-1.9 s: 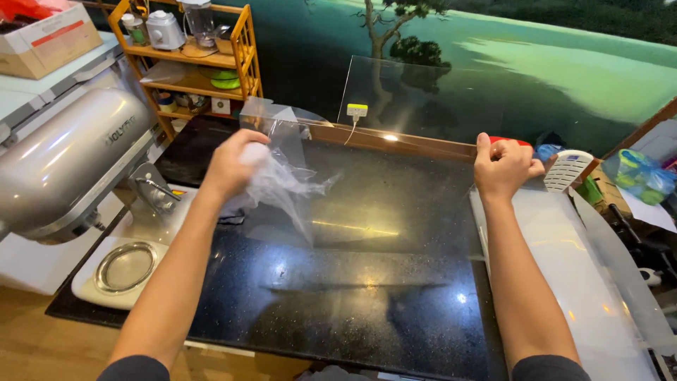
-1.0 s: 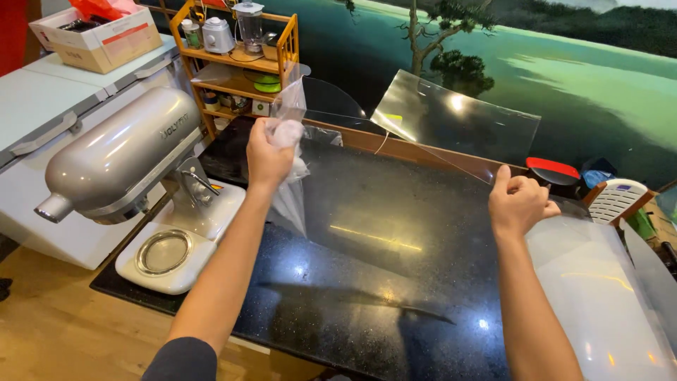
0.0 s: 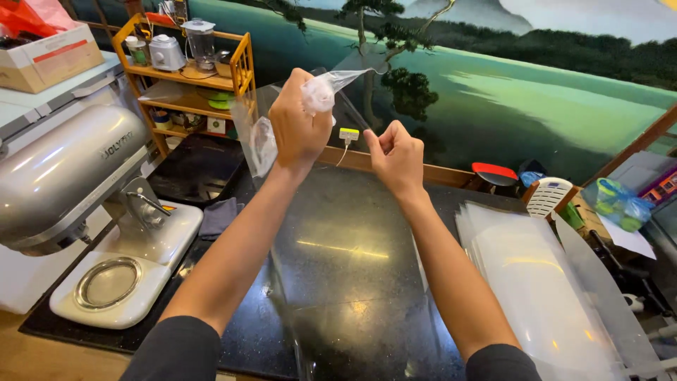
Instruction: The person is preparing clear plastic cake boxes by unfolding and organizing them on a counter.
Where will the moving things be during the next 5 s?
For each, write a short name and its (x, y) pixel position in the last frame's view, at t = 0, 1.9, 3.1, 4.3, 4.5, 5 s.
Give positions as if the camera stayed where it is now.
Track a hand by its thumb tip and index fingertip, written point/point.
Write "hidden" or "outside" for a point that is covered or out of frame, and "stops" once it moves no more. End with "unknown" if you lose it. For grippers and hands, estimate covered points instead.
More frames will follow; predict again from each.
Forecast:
clear plastic box sheet: (338, 212) (419, 123) (338, 242) stops
crumpled thin plastic film: (315, 97) (203, 241) (263, 180) (351, 247) (333, 201) (295, 106)
left hand: (325, 88)/(315, 92) (189, 236)/(196, 236) (254, 177)/(260, 174) (368, 234)/(354, 239) (349, 227)/(347, 232) (229, 228)/(231, 225)
right hand: (367, 131)/(387, 148) (425, 98)/(432, 90) (297, 241)/(303, 198) (364, 222)/(331, 222) (347, 218)/(318, 221) (298, 96)/(306, 92)

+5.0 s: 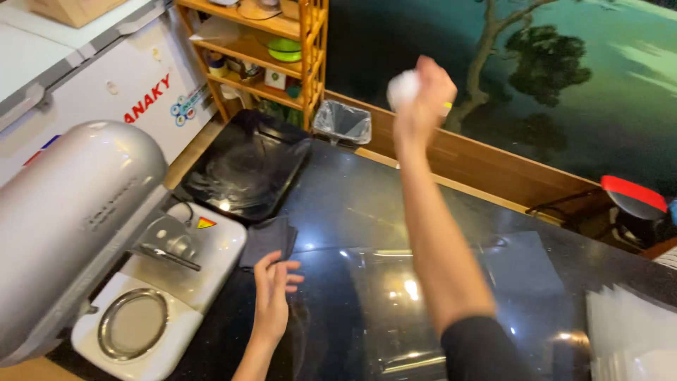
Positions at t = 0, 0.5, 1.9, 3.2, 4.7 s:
clear plastic box sheet: (418, 302) (418, 302) (452, 283) (557, 321) (511, 294)
crumpled thin plastic film: (403, 90) (319, 76) hidden hidden hidden
left hand: (278, 267)/(280, 251) (292, 272)/(276, 260) (438, 329)/(402, 281) (517, 330)/(508, 315) (536, 343)/(539, 333)
right hand: (415, 77)/(427, 64) (438, 207)/(442, 204) (472, 280)/(480, 274) outside outside

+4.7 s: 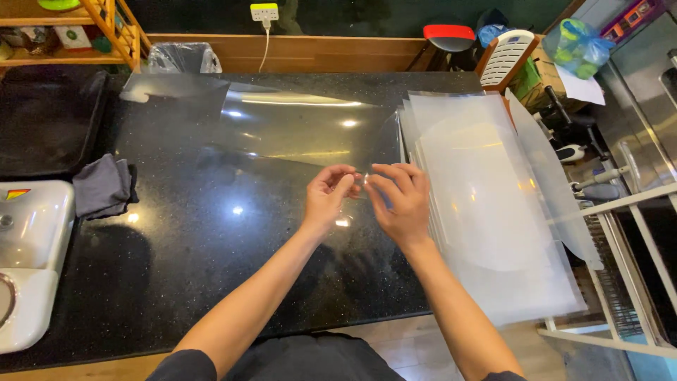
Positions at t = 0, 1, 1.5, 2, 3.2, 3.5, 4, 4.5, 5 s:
clear plastic box sheet: (301, 143) (304, 145) (305, 139) (301, 142) (297, 144) (294, 145) (298, 146) (316, 157) (323, 160)
left hand: (349, 177)/(352, 170) (354, 180)/(365, 175) (351, 183)/(360, 174) (341, 181)/(346, 188) (333, 188)/(339, 191) (335, 192)/(343, 195) (334, 191)/(340, 195) (357, 189)/(364, 182) (296, 208)/(296, 203)
right hand: (370, 185)/(372, 179) (362, 186)/(362, 179) (360, 194)/(356, 181) (348, 191)/(343, 177) (341, 195)/(345, 180) (342, 196)/(349, 186) (350, 198)/(351, 179) (308, 214)/(286, 221) (309, 166)/(299, 157)

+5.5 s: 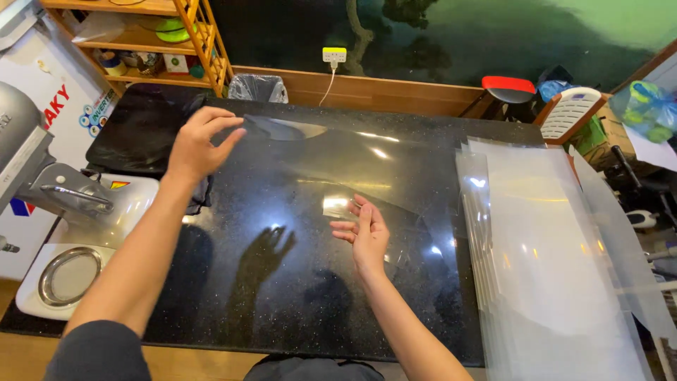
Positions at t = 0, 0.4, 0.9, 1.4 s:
clear plastic box sheet: (365, 180) (388, 188) (389, 198) (386, 197)
left hand: (241, 131)/(238, 121) (319, 199)/(323, 187) (330, 202)/(335, 189) (332, 201)/(340, 186)
right hand: (367, 206)/(356, 196) (365, 197)/(354, 189) (338, 197)/(337, 191) (338, 190)/(336, 186)

